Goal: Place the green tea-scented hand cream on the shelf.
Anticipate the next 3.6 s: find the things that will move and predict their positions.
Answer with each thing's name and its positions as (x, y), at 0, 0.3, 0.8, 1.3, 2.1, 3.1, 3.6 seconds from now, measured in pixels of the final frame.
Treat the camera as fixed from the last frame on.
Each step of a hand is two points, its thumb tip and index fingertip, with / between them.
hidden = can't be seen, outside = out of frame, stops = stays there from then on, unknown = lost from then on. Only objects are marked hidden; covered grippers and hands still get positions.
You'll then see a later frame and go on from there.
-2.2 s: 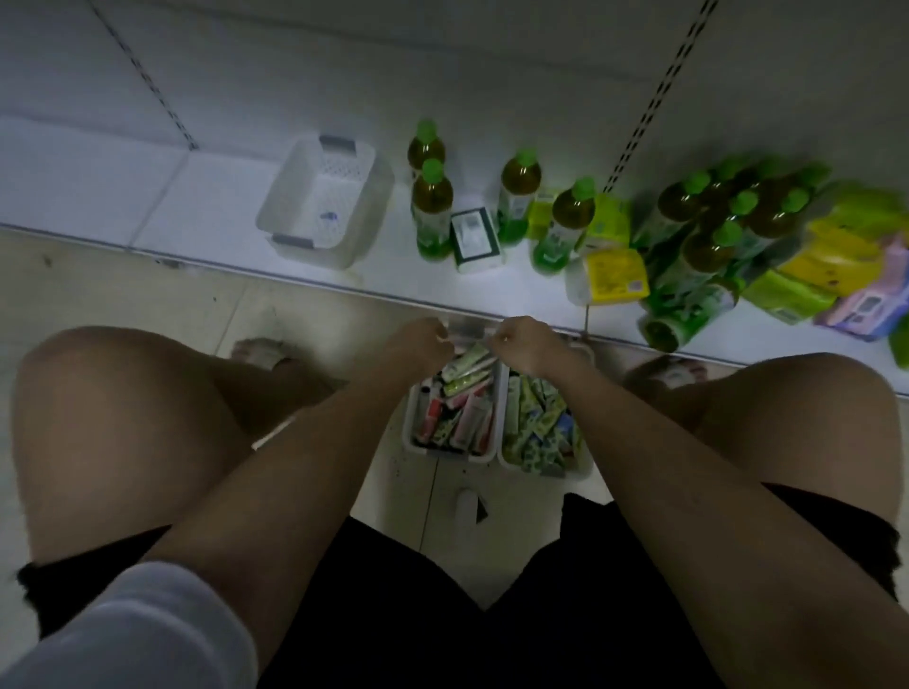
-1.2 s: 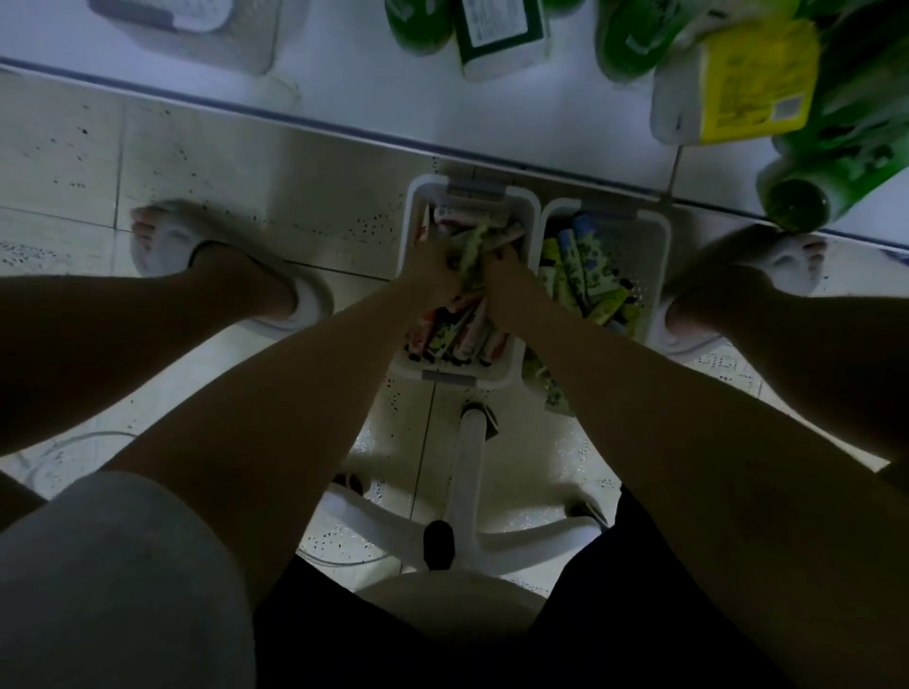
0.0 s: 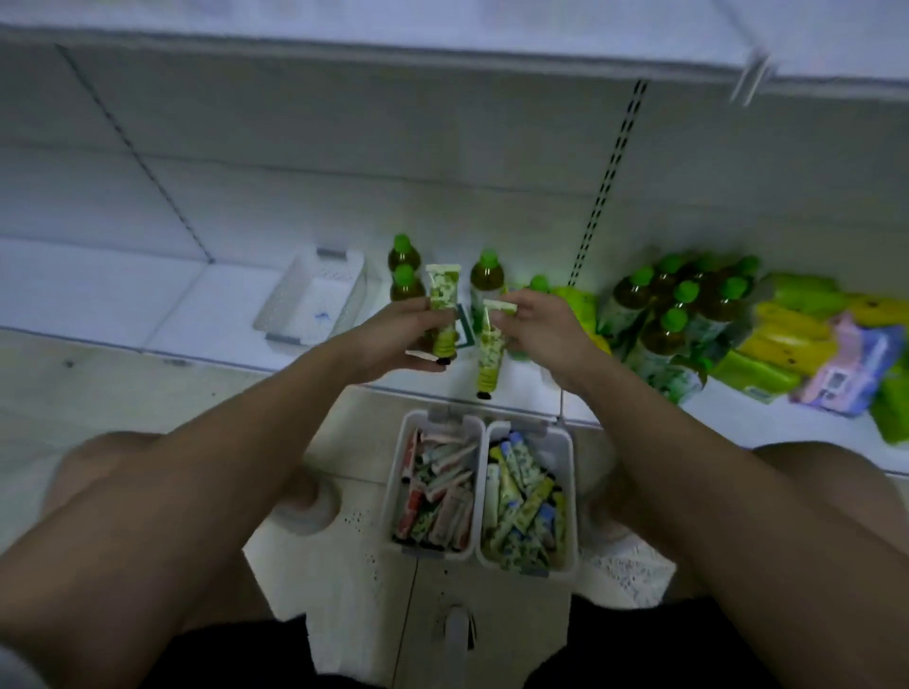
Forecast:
light green hand cream tube: (443, 310) (469, 219) outside outside outside outside outside
light green hand cream tube: (491, 348) (509, 255) outside outside outside outside outside
left hand: (456, 316)/(459, 323) (478, 227)/(495, 218) outside outside outside outside outside
right hand: (493, 313)/(491, 306) (507, 205)/(509, 192) outside outside outside outside outside

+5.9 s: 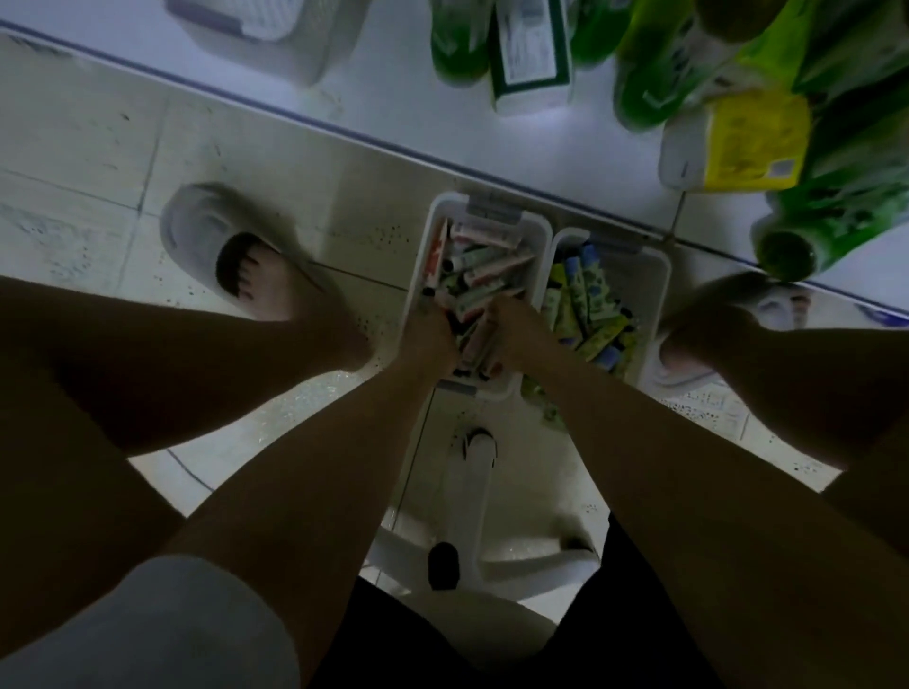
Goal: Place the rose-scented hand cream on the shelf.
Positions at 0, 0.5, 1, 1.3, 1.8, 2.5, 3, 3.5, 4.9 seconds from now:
pink rose hand cream tube: hidden hidden (454, 322) (456, 308) (559, 122) hidden hidden hidden hidden
pink rose hand cream tube: hidden hidden hidden (479, 330) (614, 164) hidden hidden hidden hidden

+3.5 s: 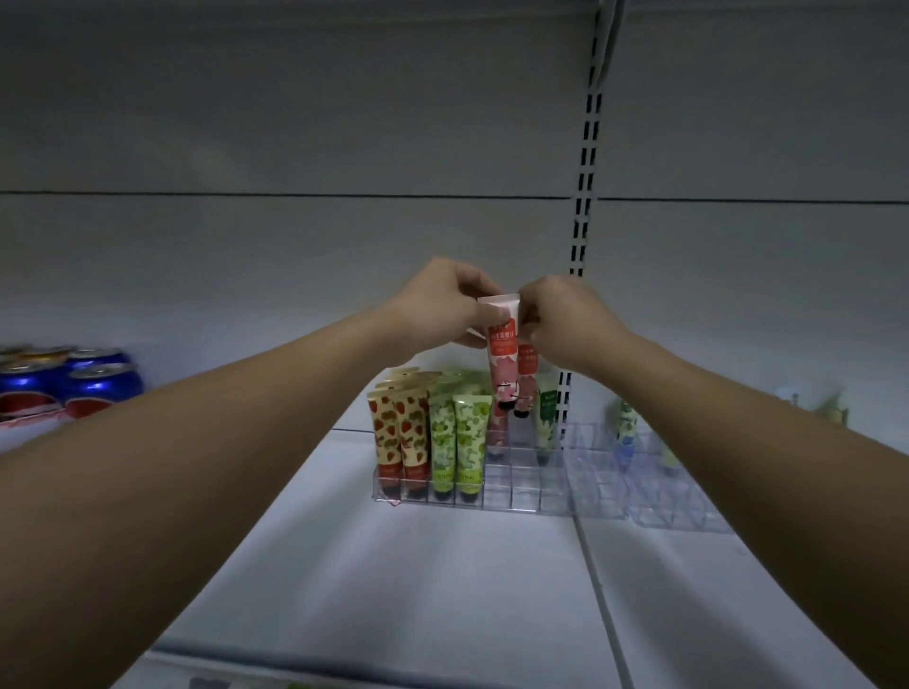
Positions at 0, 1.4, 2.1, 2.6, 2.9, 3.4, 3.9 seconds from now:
pink rose hand cream tube: (503, 351) (491, 358) (506, 389) (501, 407) (496, 418) stops
pink rose hand cream tube: (527, 369) (522, 411) stops
left hand: (503, 316)/(503, 309) (493, 323)/(500, 316) (518, 349)/(514, 348) (509, 352)/(511, 354) (501, 370)/(492, 370) (480, 406)/(495, 382) outside
right hand: (525, 326)/(515, 331) (526, 378)/(524, 359) (502, 584)/(493, 528) (501, 588)/(494, 528) (498, 585)/(491, 526) (506, 582)/(505, 541) outside

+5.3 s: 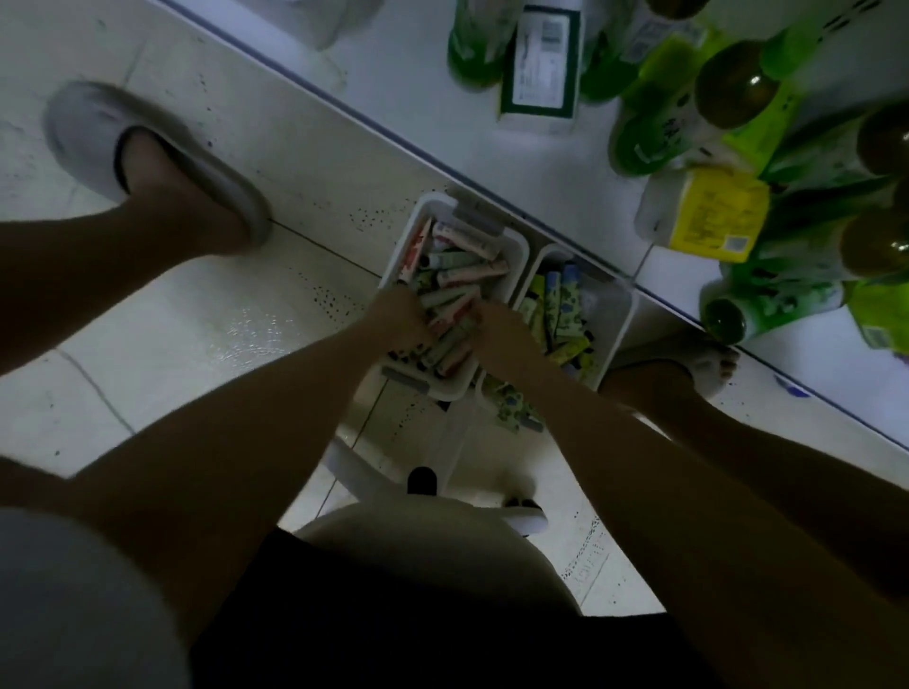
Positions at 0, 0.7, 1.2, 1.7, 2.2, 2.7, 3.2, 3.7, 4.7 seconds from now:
pink rose hand cream tube: hidden (383, 295) (652, 9) hidden hidden hidden hidden hidden hidden
pink rose hand cream tube: (452, 315) (475, 329) (775, 193) hidden hidden hidden hidden hidden hidden
left hand: (445, 329)/(426, 307) (403, 347)/(416, 322) (671, 98)/(686, 70) unknown
right hand: (470, 327)/(463, 328) (485, 329)/(479, 336) (833, 157)/(824, 164) unknown

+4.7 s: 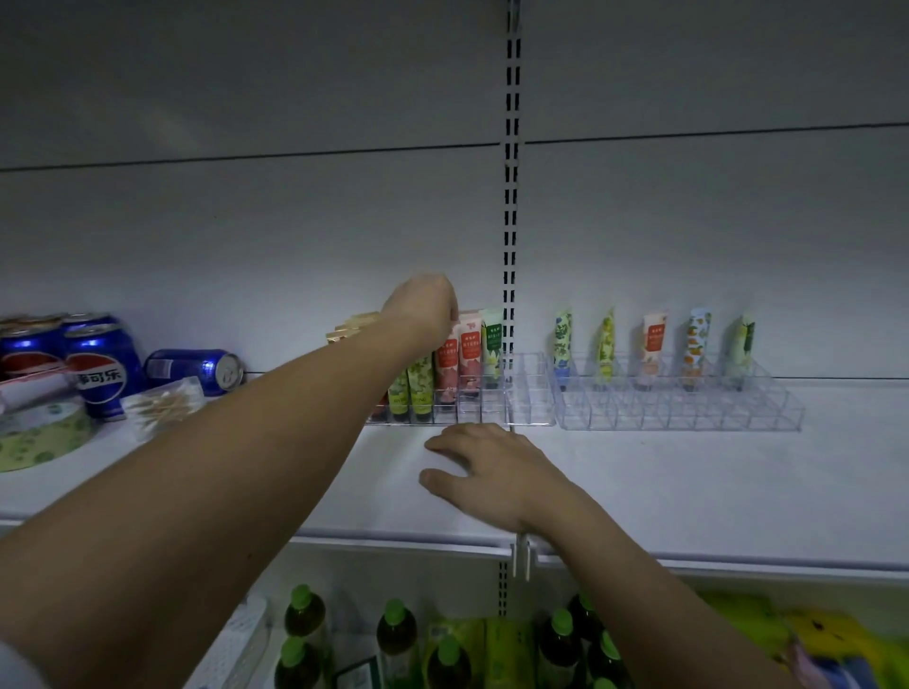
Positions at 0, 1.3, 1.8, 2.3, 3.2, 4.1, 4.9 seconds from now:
pink rose hand cream tube: outside outside outside outside outside (305, 488) (397, 381)
pink rose hand cream tube: outside outside outside outside outside (437, 631) (493, 408)
left hand: (450, 317)/(451, 315) outside outside outside outside (317, 525)/(326, 440) (400, 329)/(405, 324)
right hand: (422, 467)/(423, 432) outside outside outside outside (429, 591)/(440, 577) (498, 343)/(482, 346)

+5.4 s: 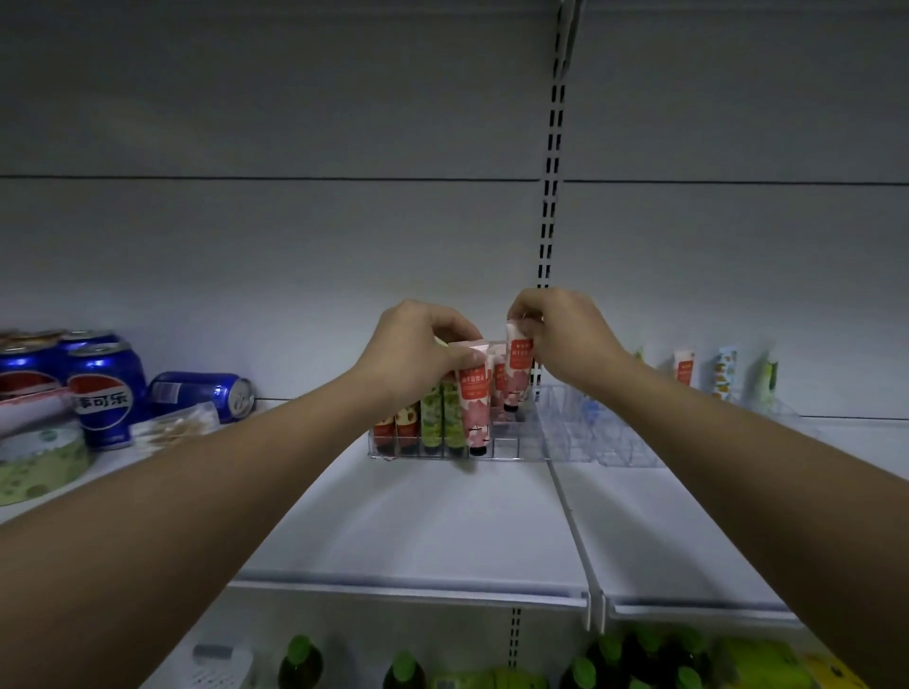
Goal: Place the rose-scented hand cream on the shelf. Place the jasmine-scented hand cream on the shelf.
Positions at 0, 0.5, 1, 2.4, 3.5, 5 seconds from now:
pink rose hand cream tube: (518, 365) (506, 380) (502, 392) (509, 396) hidden hidden
left hand: (480, 350)/(481, 342) (485, 351)/(485, 340) (482, 346)/(483, 340) (488, 362)/(494, 347) outside outside
right hand: (529, 318)/(510, 322) (514, 334)/(500, 341) (511, 354)/(494, 357) (491, 493)/(488, 463) outside outside

